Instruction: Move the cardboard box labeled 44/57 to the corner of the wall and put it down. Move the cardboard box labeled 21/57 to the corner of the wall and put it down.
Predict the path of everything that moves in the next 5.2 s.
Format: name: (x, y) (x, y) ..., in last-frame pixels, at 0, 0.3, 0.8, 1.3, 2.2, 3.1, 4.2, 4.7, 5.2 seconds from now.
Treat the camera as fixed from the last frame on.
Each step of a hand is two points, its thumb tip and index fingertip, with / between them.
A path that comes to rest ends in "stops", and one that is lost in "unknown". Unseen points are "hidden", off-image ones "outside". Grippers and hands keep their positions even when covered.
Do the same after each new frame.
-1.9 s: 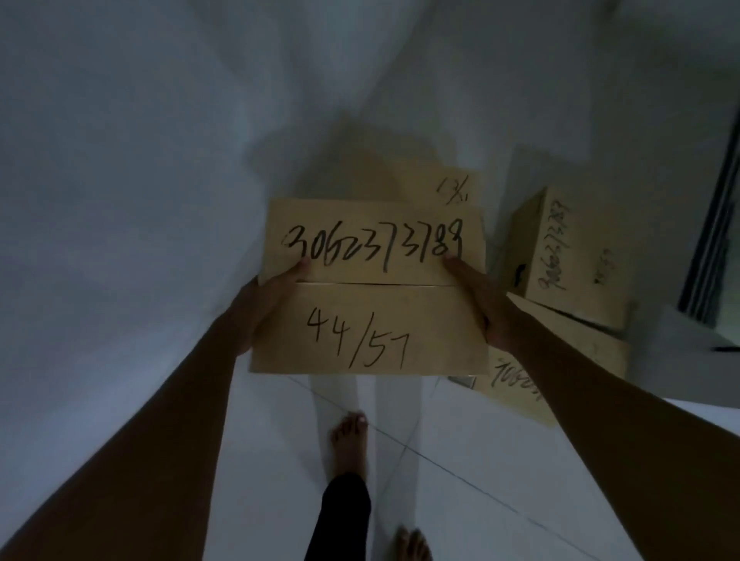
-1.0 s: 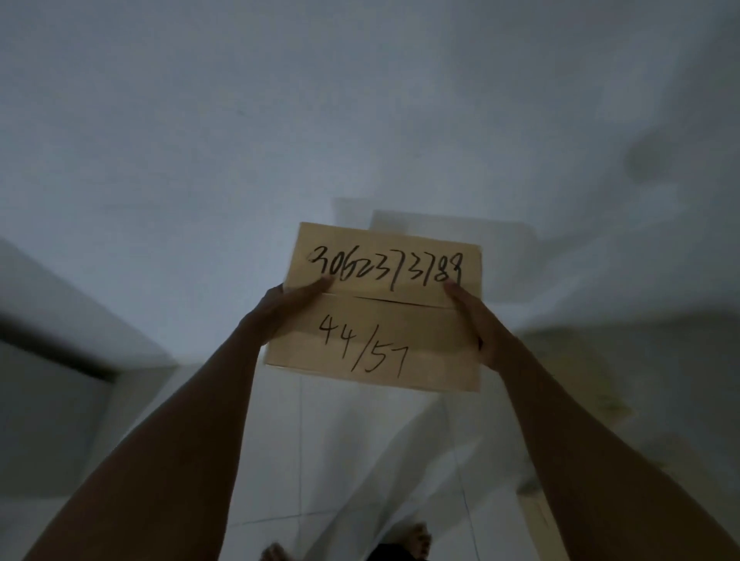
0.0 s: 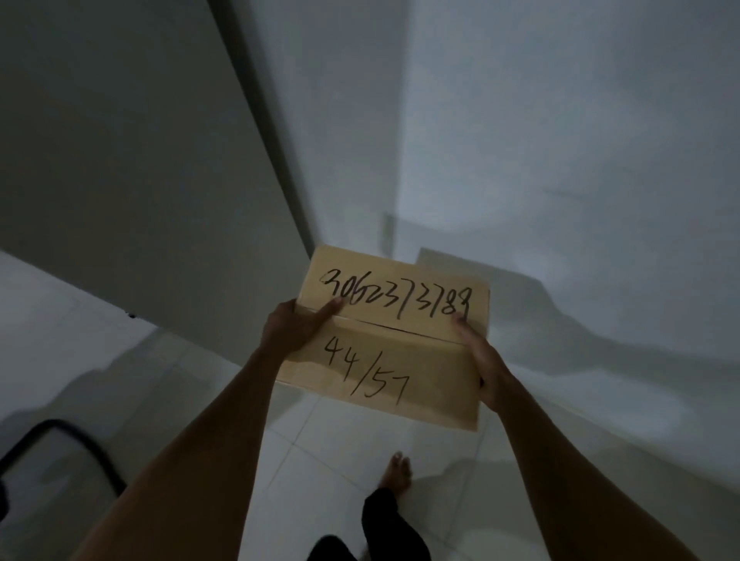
cardboard box labeled 44/57: (387, 333) (355, 327) (350, 338) (350, 321) (344, 316) stops
left hand: (339, 299)/(321, 311) (316, 299)/(300, 307) (329, 325)/(316, 309) (337, 318)/(329, 297) (347, 302)/(341, 280) outside outside outside outside
right hand: (450, 315)/(443, 327) (395, 312)/(394, 323) (376, 333)/(379, 340) (377, 320)/(380, 326) (404, 307)/(426, 320) outside outside outside outside

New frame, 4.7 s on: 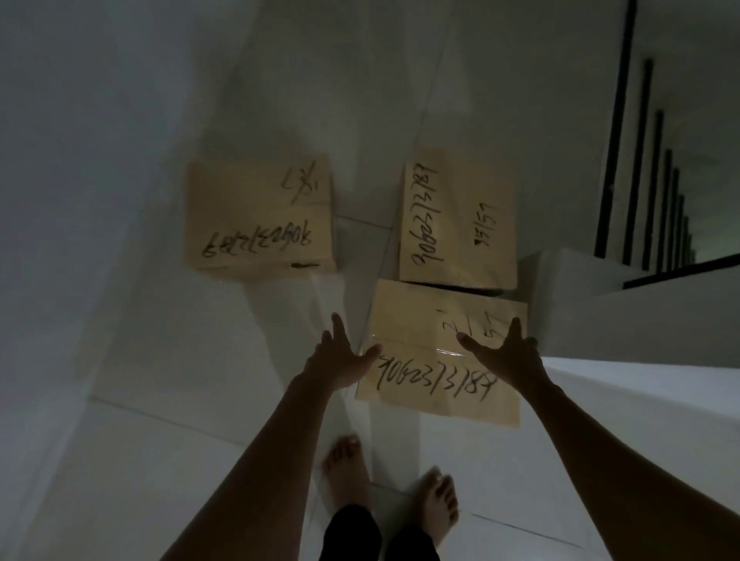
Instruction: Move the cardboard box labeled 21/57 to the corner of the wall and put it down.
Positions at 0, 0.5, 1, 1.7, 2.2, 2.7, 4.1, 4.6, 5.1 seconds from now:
cardboard box labeled 21/57: (444, 350) (438, 352) (375, 350) hidden hidden hidden outside outside outside
left hand: (383, 343)/(332, 308) (402, 326)/(373, 325) (330, 332)/(297, 331) unknown
right hand: (452, 331)/(512, 317) (465, 341)/(515, 341) (395, 328)/(451, 307) unknown

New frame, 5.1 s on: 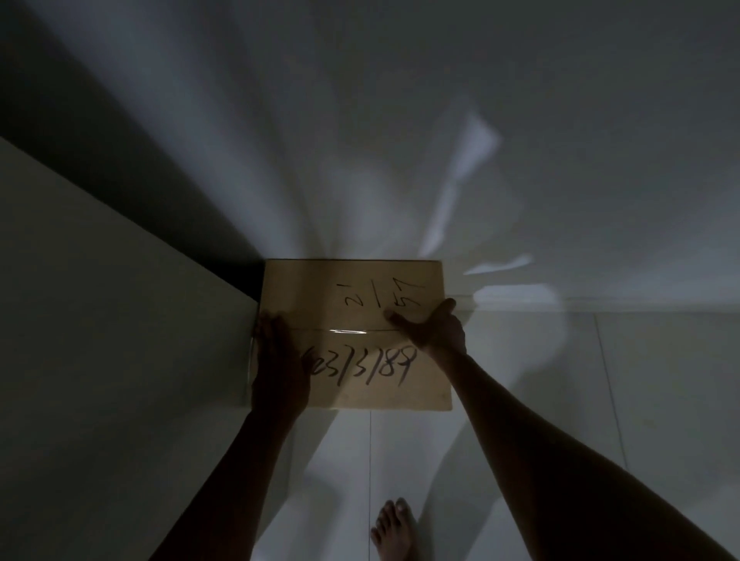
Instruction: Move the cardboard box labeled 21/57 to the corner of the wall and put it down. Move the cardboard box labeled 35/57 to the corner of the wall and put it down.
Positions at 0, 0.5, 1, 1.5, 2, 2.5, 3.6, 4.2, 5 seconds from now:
left hand: (316, 353)/(276, 317) (391, 325)/(336, 260) unknown
right hand: (386, 314)/(435, 302) (620, 314)/(683, 269) unknown

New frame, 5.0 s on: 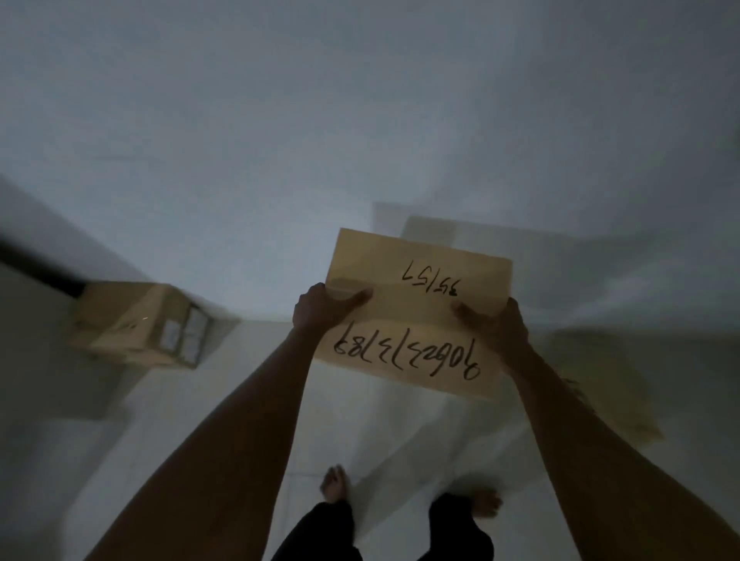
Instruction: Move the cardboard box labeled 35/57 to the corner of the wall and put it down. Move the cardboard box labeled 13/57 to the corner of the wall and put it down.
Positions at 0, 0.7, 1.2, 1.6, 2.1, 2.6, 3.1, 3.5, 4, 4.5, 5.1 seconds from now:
cardboard box labeled 35/57: (413, 312) (216, 315) (232, 336) (240, 343) (241, 341) (237, 337) stops
left hand: (372, 291)/(335, 300) (140, 308)/(115, 319) (181, 332)/(169, 338) (197, 340)/(184, 337) (200, 356)/(189, 336) (196, 345)/(185, 329) (144, 312)/(139, 296) (204, 351)/(205, 315) (428, 421)/(424, 366) (640, 408)/(615, 364) (611, 384)/(597, 357)
right hand: (449, 298)/(487, 298) (204, 288)/(252, 279) (218, 320)/(255, 315) (235, 332)/(262, 326) (238, 331)/(263, 325) (237, 327)/(265, 321) (198, 306)/(240, 296) (276, 375)/(338, 366) (529, 513)/(601, 537) (731, 497)/outside (665, 440)/(685, 467)

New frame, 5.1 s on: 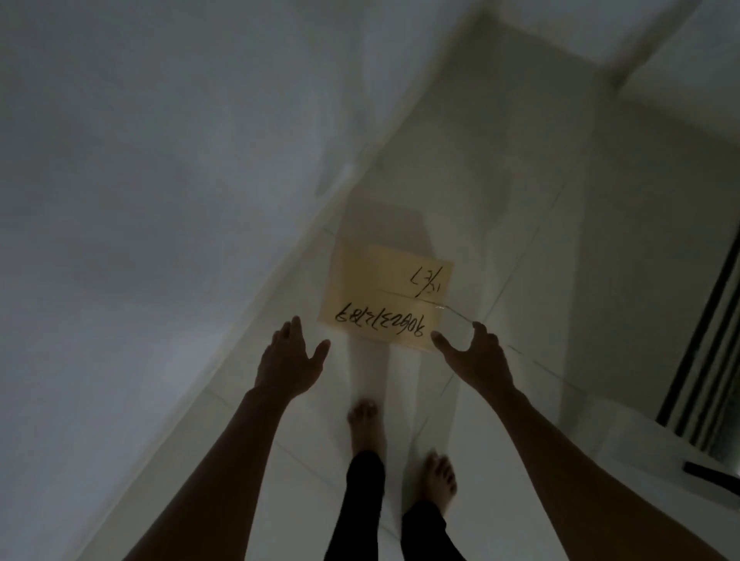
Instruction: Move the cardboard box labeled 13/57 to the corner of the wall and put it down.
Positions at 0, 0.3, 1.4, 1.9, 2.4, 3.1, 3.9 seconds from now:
cardboard box labeled 13/57: (386, 295) (388, 295) (241, 462) outside outside outside outside
left hand: (328, 339)/(292, 314) (340, 282)/(309, 275) outside unknown
right hand: (431, 334)/(476, 323) (416, 292)/(453, 299) (249, 514)/(322, 434) unknown

